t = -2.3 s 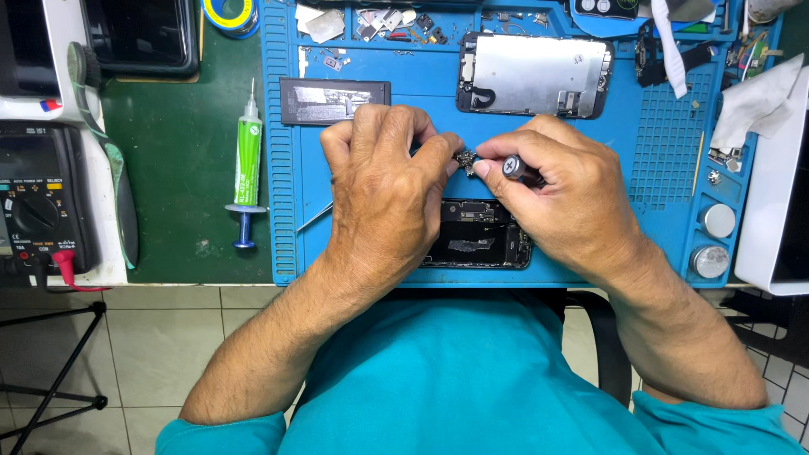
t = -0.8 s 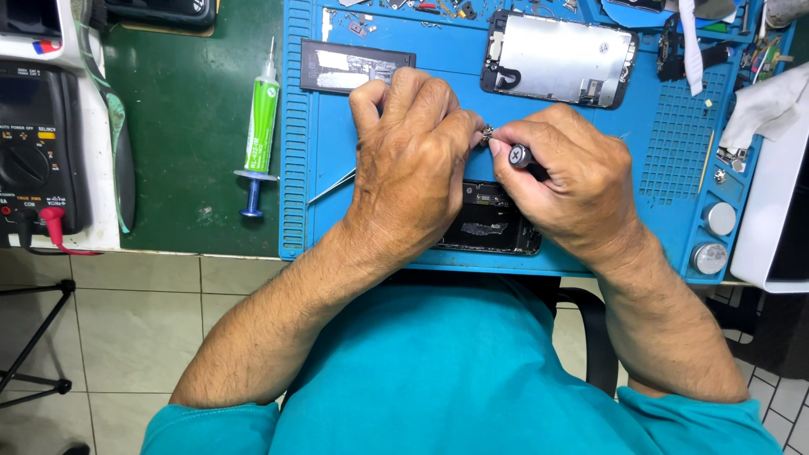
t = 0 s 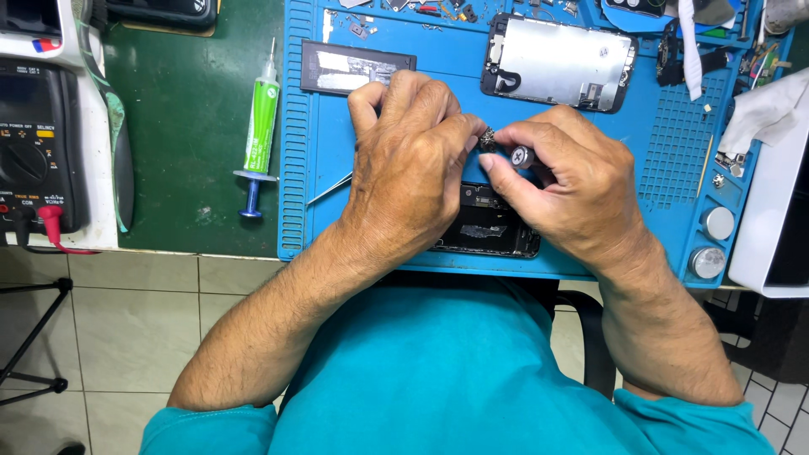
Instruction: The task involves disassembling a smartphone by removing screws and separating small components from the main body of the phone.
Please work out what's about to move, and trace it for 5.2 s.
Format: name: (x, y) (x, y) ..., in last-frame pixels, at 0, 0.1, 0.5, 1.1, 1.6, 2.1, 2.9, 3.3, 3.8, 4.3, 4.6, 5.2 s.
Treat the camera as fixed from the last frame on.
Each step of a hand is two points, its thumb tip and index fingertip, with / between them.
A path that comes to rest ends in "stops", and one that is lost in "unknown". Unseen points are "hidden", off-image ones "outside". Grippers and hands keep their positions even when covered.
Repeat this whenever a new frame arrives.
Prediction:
silver precision screwdriver: (531, 164) (529, 163) (544, 154) (560, 149) (558, 148) (563, 141) (560, 148) (551, 163) (551, 159) (547, 167) (545, 167) (549, 159)
small phone component with flex cable: (487, 139) (489, 138) (492, 137) (500, 144) (504, 148) (507, 146) (502, 150) stops
left hand: (471, 138)/(477, 134) (472, 140)/(480, 136) (475, 133)/(473, 141) (484, 132)/(481, 136) (487, 137)/(479, 141) (475, 131)/(476, 138) (491, 140)/(480, 145) (490, 146)/(477, 149) (491, 143)/(479, 149) (496, 147)/(485, 150) (491, 148)/(485, 154) (494, 146)/(490, 149)
right hand: (485, 154)/(500, 139) (488, 147)/(504, 139) (503, 138)/(506, 132) (513, 138)/(516, 140) (513, 140)/(512, 145) (518, 137)/(512, 145) (511, 141)/(510, 147) (500, 148)/(511, 156) (505, 144)/(511, 155) (503, 149)/(509, 157) (505, 150)/(510, 157) (516, 144)/(514, 153)

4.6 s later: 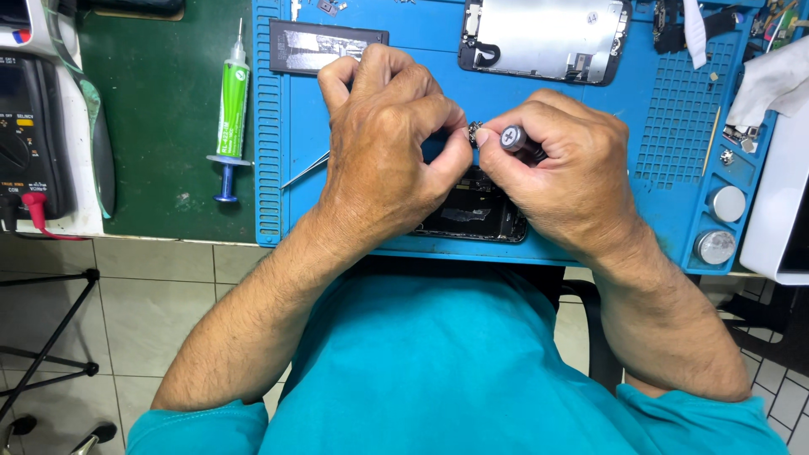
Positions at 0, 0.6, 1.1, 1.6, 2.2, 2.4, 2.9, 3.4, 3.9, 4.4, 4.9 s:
silver precision screwdriver: (523, 145) (528, 137) (617, 93) (600, 86) (604, 115) (616, 121) (613, 122) (584, 118) (602, 140) (531, 139) (536, 148)
small phone component with flex cable: (473, 133) (476, 130) (482, 129) (482, 129) (482, 129) (482, 129) (482, 129) (481, 126) (484, 128) (483, 130) (490, 133)
left hand: (461, 126)/(456, 133) (463, 123)/(462, 127) (465, 122)/(457, 132) (455, 114)/(447, 125) (451, 104)/(442, 108) (452, 99)/(443, 102) (447, 103)/(444, 103) (465, 139)/(474, 109) (460, 134)/(468, 115) (495, 133)/(459, 131) (486, 139)/(480, 137)
right hand: (480, 128)/(486, 136) (493, 121)/(490, 132) (620, 50)/outside (587, 76)/(634, 27) (570, 109)/(647, 48) (593, 114)/(678, 48) (588, 116)/(680, 48) (545, 115)/(639, 47) (558, 114)/(557, 83) (490, 139)/(490, 120) (500, 143)/(503, 140)

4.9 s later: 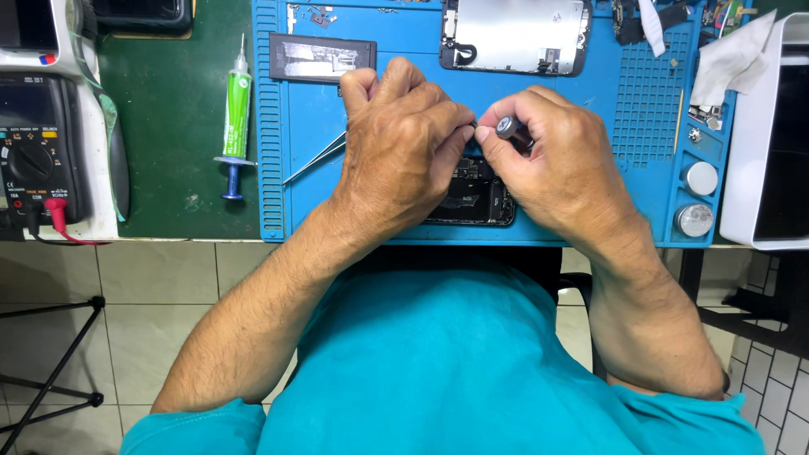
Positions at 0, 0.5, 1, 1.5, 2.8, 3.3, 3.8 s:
silver precision screwdriver: (516, 134) (506, 129) (498, 115) (527, 108) (528, 113) (539, 112) (527, 118)
left hand: (469, 127)/(464, 126) (460, 113)/(445, 133) (451, 115)/(447, 125) (448, 98)/(443, 116) (457, 98)/(457, 115) (455, 94)/(463, 89) (462, 104)/(461, 125)
right hand: (483, 132)/(485, 129) (474, 129)/(475, 110) (475, 122)/(481, 140) (488, 116)/(485, 118) (487, 108)/(487, 107) (489, 109)/(493, 104) (496, 117)/(486, 122)

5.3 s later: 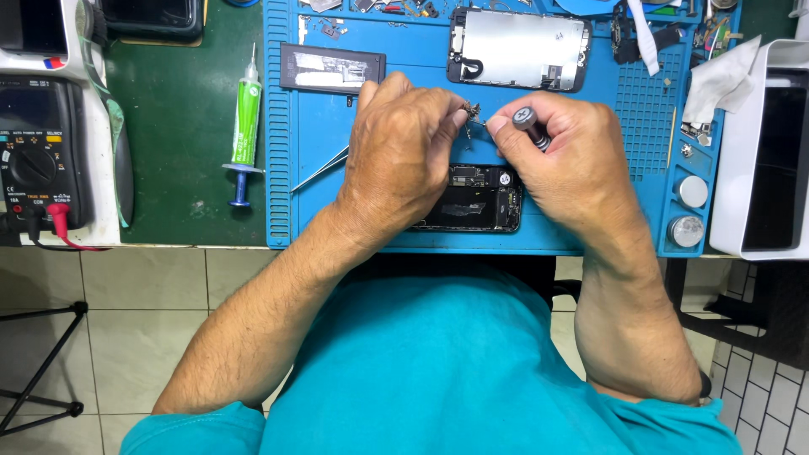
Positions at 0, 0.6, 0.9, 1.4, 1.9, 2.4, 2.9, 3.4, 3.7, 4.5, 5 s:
silver precision screwdriver: (532, 126) (532, 126) (527, 137) (508, 142) (508, 140) (512, 131) (525, 134) (536, 133) (533, 133) (558, 127) (560, 128)
small phone component with flex cable: (470, 112) (480, 115) (478, 122) (474, 124) (471, 122) (476, 122) (469, 115) (481, 128) (486, 125) (506, 131) (501, 132)
left hand: (463, 112)/(460, 122) (466, 113)/(467, 130) (468, 117)/(460, 136) (467, 119)/(446, 151) (464, 119)/(444, 144) (468, 116)/(446, 144) (456, 108)/(450, 127) (464, 114)/(446, 136) (481, 128)/(479, 120) (445, 110)/(450, 120) (483, 135)/(483, 117)
right hand: (493, 121)/(490, 125) (477, 128)/(483, 97) (477, 133)/(481, 115) (485, 123)/(471, 108) (480, 127)/(472, 117) (493, 121)/(478, 103) (494, 125)/(481, 116) (492, 122)/(488, 124) (492, 128)/(490, 134) (513, 122)/(517, 130) (515, 123)/(507, 127)

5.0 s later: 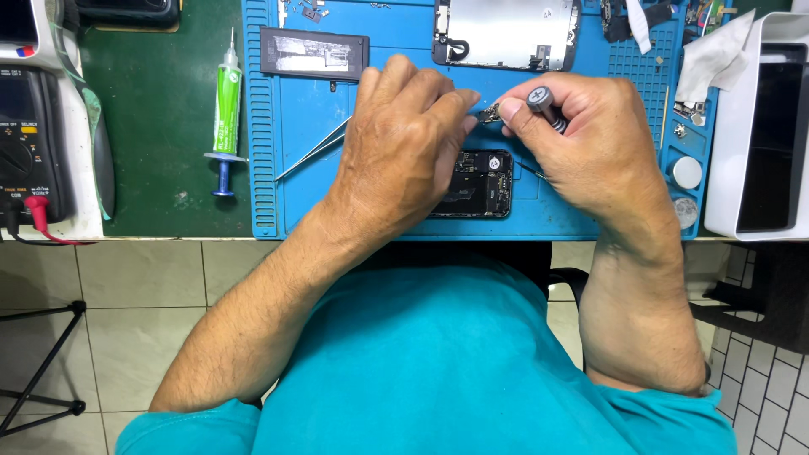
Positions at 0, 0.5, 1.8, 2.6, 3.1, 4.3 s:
silver precision screwdriver: (549, 109) (536, 107) (527, 109) (484, 136) (506, 113) (523, 121)
small phone component with flex cable: (489, 114) (485, 104) (467, 118) (466, 121) (480, 109) (475, 117)
small square metal module: hidden hidden hidden hidden (454, 104) (440, 85)
left hand: (470, 118)/(469, 99) (469, 112)/(472, 125) (455, 119)/(459, 134) (449, 125)/(430, 151) (442, 106)/(438, 127) (429, 85)/(427, 95)
right hand: (503, 104)/(495, 109) (484, 104)/(487, 109) (468, 113)/(470, 100) (477, 116)/(479, 116) (495, 106)/(492, 104) (498, 114)/(486, 97)

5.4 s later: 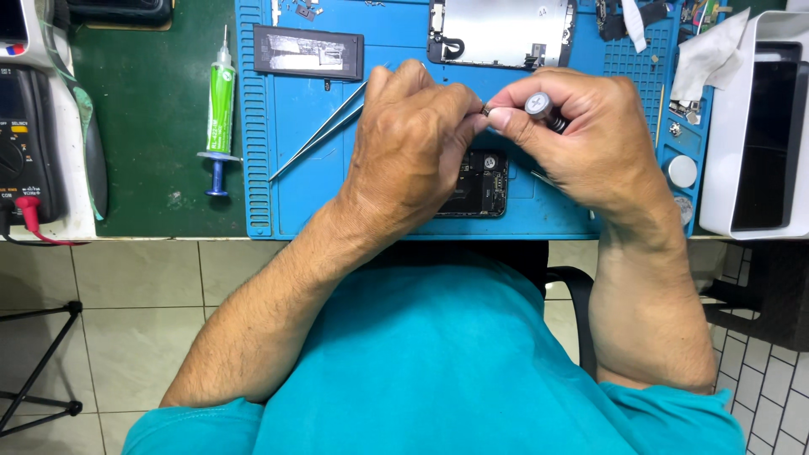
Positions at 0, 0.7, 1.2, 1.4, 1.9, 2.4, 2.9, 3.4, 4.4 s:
silver precision screwdriver: (547, 112) (549, 111) (539, 127) (531, 126) (539, 118) (526, 118) (505, 130) (534, 123) (533, 119)
small phone component with flex cable: (485, 110) (489, 112) (484, 117) (483, 112) (488, 111) (484, 106) (466, 99) (476, 106) (474, 111)
left hand: (485, 114)/(467, 125) (464, 113)/(437, 131) (475, 123)/(464, 139) (481, 104)/(452, 135) (462, 112)/(441, 134) (477, 115)/(463, 123) (456, 99)/(451, 117) (464, 109)/(458, 126) (466, 111)/(451, 129)
right hand: (487, 117)/(491, 112) (495, 107)/(494, 104) (488, 120)/(492, 120) (487, 116)/(490, 116) (497, 109)/(495, 102) (489, 110)/(490, 107) (482, 130)/(486, 128) (477, 112)/(484, 112) (478, 114)/(481, 110)

